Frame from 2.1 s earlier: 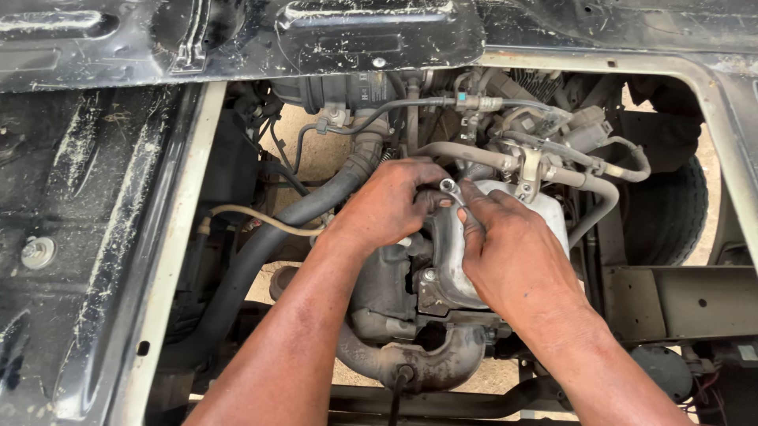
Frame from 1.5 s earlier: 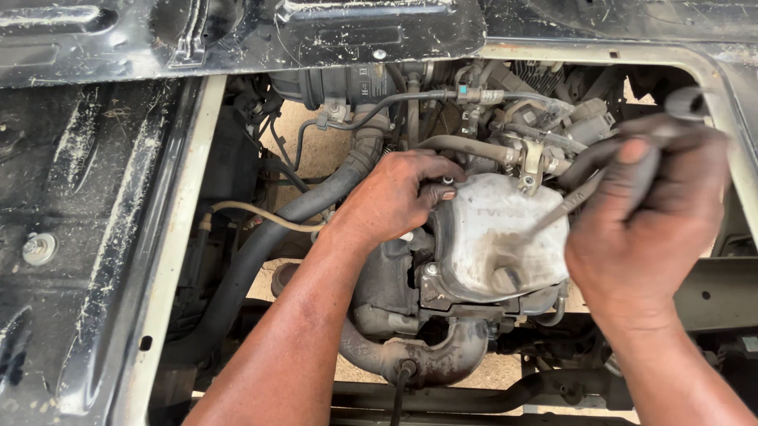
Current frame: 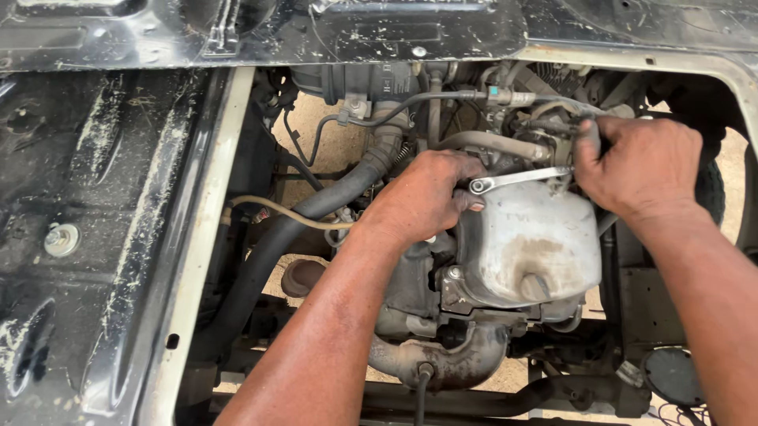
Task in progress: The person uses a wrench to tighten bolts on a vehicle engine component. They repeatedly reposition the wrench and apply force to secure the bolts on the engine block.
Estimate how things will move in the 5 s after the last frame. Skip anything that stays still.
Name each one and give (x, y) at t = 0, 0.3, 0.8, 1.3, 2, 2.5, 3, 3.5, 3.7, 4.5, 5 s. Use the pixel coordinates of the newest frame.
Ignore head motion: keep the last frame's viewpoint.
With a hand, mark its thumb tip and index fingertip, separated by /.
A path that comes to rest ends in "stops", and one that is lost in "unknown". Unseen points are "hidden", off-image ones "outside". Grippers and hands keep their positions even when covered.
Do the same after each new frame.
silver ring wrench: (557, 173) (626, 99) (492, 178) (500, 177) (496, 178) (500, 175) (492, 177) (501, 178) (493, 182) (507, 182) (500, 176)
left hand: (478, 208)/(485, 179) (479, 206)/(478, 179) (472, 193)/(473, 181) (465, 194)/(478, 180) (458, 192)/(473, 185) (458, 191)/(475, 178) (465, 195)/(476, 187) (465, 188)/(474, 178) (468, 194)/(476, 190) stops
right hand: (583, 137)/(601, 157) (555, 167)/(598, 168) (479, 189)/(499, 180) (475, 182)/(497, 177) (478, 186)/(501, 182) (478, 183)/(501, 175) (486, 192)/(499, 181) (483, 188)/(501, 170) (483, 195)/(485, 163) (497, 189)/(491, 152) (489, 190)/(498, 171)

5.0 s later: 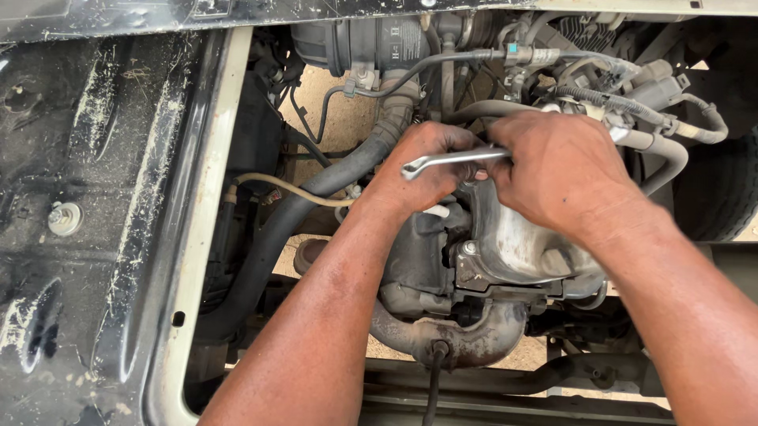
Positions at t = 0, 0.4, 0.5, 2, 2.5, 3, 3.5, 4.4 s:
silver ring wrench: (507, 153) (516, 153) (516, 153) (513, 160) (517, 166) (501, 159) (512, 158) (501, 161)
left hand: (474, 171)/(479, 165) (472, 171)/(484, 155) (473, 170)/(486, 156) (459, 177)/(479, 166) (460, 180)/(477, 166) (477, 181)/(480, 170) (467, 169)/(483, 156) (477, 180)/(485, 167)
right hand: (495, 167)/(504, 147) (489, 163)/(513, 144) (491, 166)/(513, 151) (487, 171)/(511, 157) (498, 186)/(505, 135) (492, 175)/(493, 143) (489, 166)/(508, 153) (497, 168)/(475, 130)

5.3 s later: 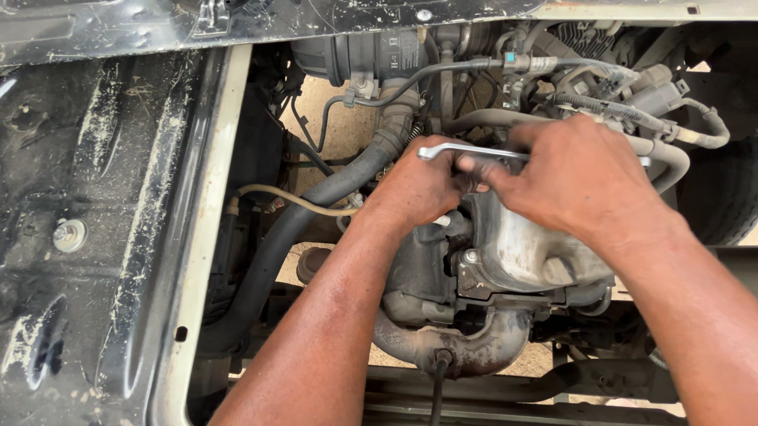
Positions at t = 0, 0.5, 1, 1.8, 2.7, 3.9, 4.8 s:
silver ring wrench: (526, 157) (522, 162) (513, 166) (530, 150) (504, 163) (528, 156) (513, 155)
right hand: (482, 175)/(523, 148) (506, 186)/(522, 149) (512, 176)/(483, 134) (494, 162)/(521, 138) (492, 175)/(500, 137) (498, 183)/(528, 148) (489, 172)/(504, 132)

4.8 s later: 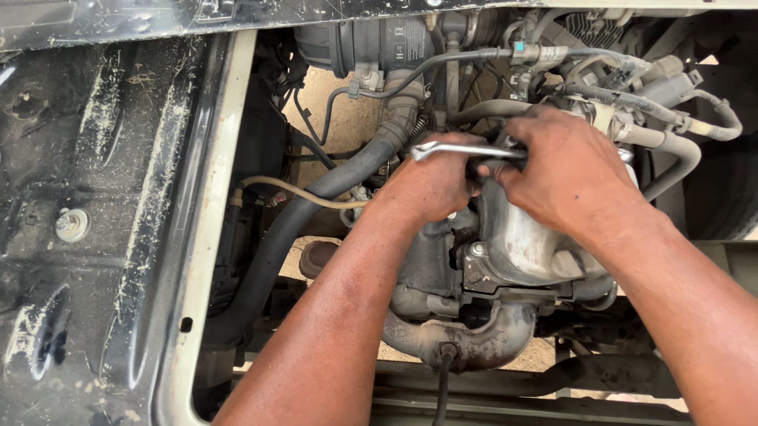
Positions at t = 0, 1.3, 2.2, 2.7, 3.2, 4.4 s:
silver ring wrench: (519, 154) (618, 113) (590, 163) (622, 146) (599, 153) (587, 276)
left hand: (471, 186)/(480, 161) (378, 135)/(393, 78) (538, 226)/(564, 143) (497, 231)/(517, 195) (509, 244)/(519, 223) (515, 260)/(517, 231)
right hand: (494, 171)/(510, 131) (613, 113)/(635, 116) (584, 158)/(578, 146) (590, 125)/(601, 150) (559, 155)/(601, 158) (607, 299)/(618, 299)

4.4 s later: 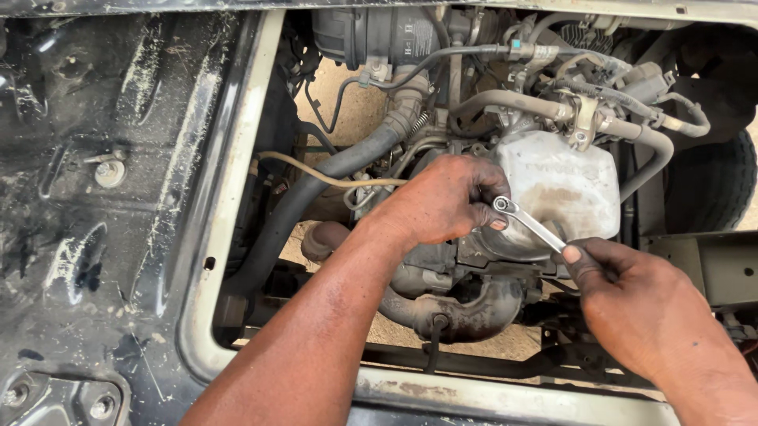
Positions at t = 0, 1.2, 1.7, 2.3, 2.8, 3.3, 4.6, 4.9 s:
silver ring wrench: (560, 246) (553, 244) (550, 237) (572, 224) (567, 215) (556, 202) (704, 147) (693, 175)
left hand: (499, 227)/(501, 203) (498, 225)/(501, 201) (494, 225)/(499, 202) (519, 182)/(511, 186) (519, 194)/(506, 197) (511, 191)/(502, 190) (470, 168)/(493, 139) (622, 144)/(651, 119)
right hand: (575, 262)/(587, 267) (559, 253)/(562, 273) (570, 251)/(587, 269) (575, 219)/(600, 251) (576, 198)/(603, 232) (569, 191)/(584, 185) (708, 178)/(726, 178) (690, 181)/(698, 173)

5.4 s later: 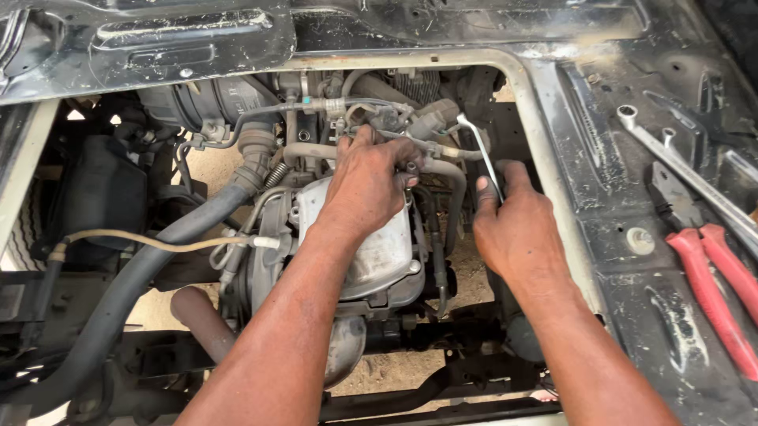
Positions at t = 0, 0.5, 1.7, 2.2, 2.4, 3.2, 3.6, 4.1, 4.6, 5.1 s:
silver ring wrench: (494, 180) (466, 212) (455, 215) (456, 213) (457, 218) (443, 232) (435, 229) (436, 229) (438, 226) (460, 215)
left hand: (408, 179)/(417, 160) (409, 182)/(418, 159) (397, 201)/(415, 173) (413, 186)/(419, 173) (401, 176)/(413, 173) (405, 184)/(412, 178) stops
right hand: (486, 180)/(497, 168) (471, 234)/(467, 191) (452, 210)/(453, 204) (439, 185)/(459, 216) (427, 196)/(447, 208) (427, 218)/(447, 237) (424, 219)/(438, 237) (423, 219)/(437, 240) (426, 218)/(440, 238) (429, 199)/(464, 204)

